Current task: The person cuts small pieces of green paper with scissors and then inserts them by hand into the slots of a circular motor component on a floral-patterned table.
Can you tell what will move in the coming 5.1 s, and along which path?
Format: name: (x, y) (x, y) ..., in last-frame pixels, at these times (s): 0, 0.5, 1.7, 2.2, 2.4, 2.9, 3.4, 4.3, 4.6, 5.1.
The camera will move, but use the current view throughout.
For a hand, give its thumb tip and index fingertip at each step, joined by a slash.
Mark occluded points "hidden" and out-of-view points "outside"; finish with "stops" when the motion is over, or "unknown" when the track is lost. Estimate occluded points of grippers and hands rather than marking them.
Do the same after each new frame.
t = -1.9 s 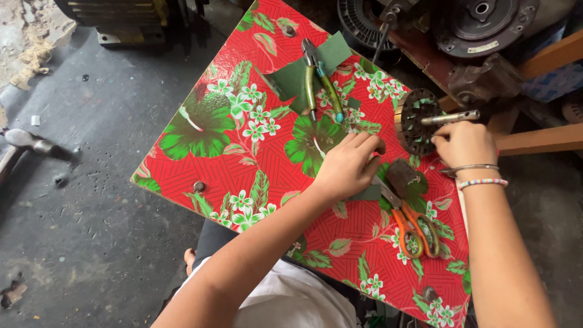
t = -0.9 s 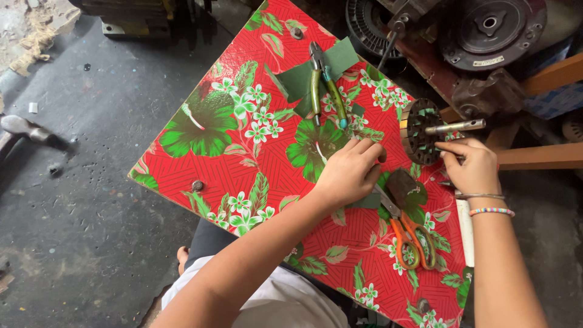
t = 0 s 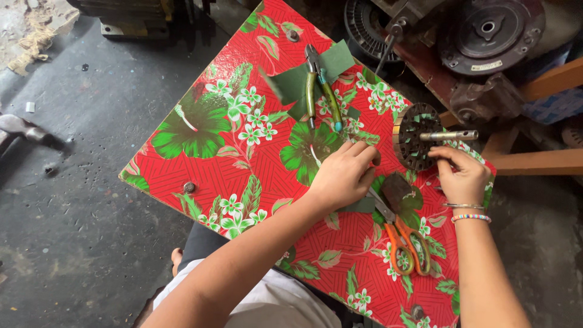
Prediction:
right hand: (441, 158)/(436, 150) (441, 155)/(439, 153) (453, 174)/(469, 144) (452, 147)/(453, 145) (469, 153)/(453, 149) (439, 153)/(462, 149) (444, 147)/(450, 147) (449, 141)/(446, 141) (445, 141)/(441, 136) (442, 142)/(436, 138)

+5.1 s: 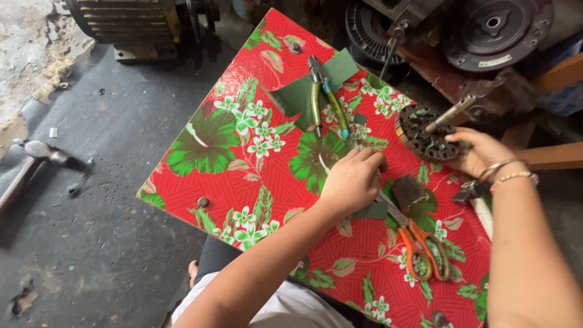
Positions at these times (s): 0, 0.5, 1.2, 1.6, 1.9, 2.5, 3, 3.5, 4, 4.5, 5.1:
orange-handled scissors: (409, 230) (409, 230) (409, 235) (410, 233) (417, 223) (399, 214) (412, 221) (415, 220) (407, 226) (399, 235) (401, 229)
small green paper strip: (373, 211) (373, 211) (381, 217) (362, 205) (366, 176) (370, 153) (380, 167) (356, 167) (380, 194) (389, 175) (394, 183)
left hand: (377, 174)/(380, 170) (376, 174)/(379, 168) (375, 236)/(382, 207) (354, 215)/(365, 197) (369, 178)/(369, 174) (372, 153)/(377, 152) (383, 172)/(376, 166) (357, 169)/(371, 170) (377, 179)/(369, 175) (380, 170)/(372, 170) (387, 178)/(377, 174)
right hand: (449, 138)/(443, 135) (457, 158)/(468, 149) (420, 262)/(421, 228) (415, 257)/(422, 229) (409, 250)/(425, 223) (404, 244)/(430, 207) (394, 261)/(406, 220) (403, 261)/(413, 220) (387, 274)/(411, 220) (395, 287)/(397, 221) (390, 272)/(399, 219)

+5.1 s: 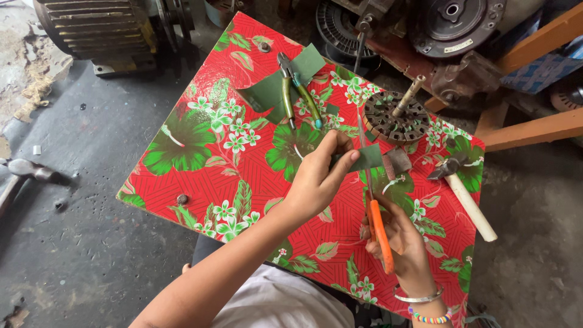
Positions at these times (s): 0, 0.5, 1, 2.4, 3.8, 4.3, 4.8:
orange-handled scissors: (373, 202) (372, 203) (374, 198) (365, 198) (416, 148) (383, 141) (377, 155)
small green paper strip: (363, 159) (362, 157) (346, 151) (344, 136) (371, 171) (359, 166) (340, 115)
left hand: (355, 154)/(347, 153) (357, 153)/(348, 151) (333, 148)/(338, 150) (346, 142)/(344, 134) (379, 184)/(368, 179) (353, 178)/(352, 181) (343, 125)/(341, 134)
right hand: (369, 246)/(376, 198) (368, 240)/(375, 200) (369, 232)/(374, 195) (362, 235)/(372, 196) (397, 175)/(407, 150) (368, 167)/(382, 139) (374, 185)/(384, 143)

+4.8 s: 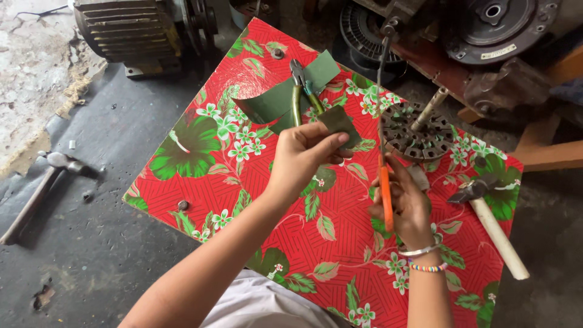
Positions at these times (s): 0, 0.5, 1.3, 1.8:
orange-handled scissors: (383, 169) (372, 177) (364, 180) (358, 179)
left hand: (341, 137)/(340, 146) (348, 135)/(346, 143) (348, 135)/(343, 142) (352, 142)/(341, 147)
right hand: (377, 203)/(393, 156) (366, 216)/(376, 167) (359, 220)/(364, 174) (347, 215)/(358, 172)

